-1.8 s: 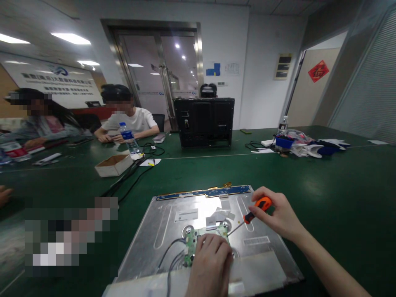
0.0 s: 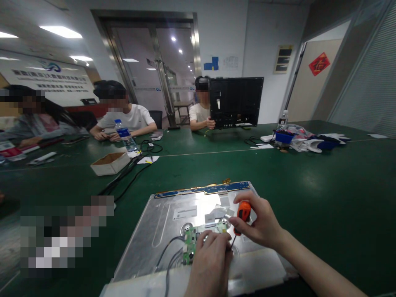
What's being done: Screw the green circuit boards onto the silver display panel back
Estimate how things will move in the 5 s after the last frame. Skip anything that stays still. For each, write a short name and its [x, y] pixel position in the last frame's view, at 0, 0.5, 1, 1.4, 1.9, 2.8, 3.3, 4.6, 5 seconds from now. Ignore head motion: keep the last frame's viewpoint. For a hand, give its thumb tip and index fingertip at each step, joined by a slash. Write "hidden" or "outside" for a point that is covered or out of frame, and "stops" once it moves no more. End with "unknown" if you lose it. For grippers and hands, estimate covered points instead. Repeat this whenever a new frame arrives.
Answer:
orange and black screwdriver: [241, 220] [236, 220] [231, 221] [232, 223] [230, 224] [231, 224] [231, 224] [230, 226] [231, 227]
right hand: [230, 218]/[234, 208] [238, 227]/[227, 207] [232, 230]/[223, 210] [231, 229]/[222, 212] [234, 232]/[221, 214] [230, 231]/[221, 214] [234, 232]/[222, 213] [234, 236]/[221, 215] [230, 233]/[222, 217]

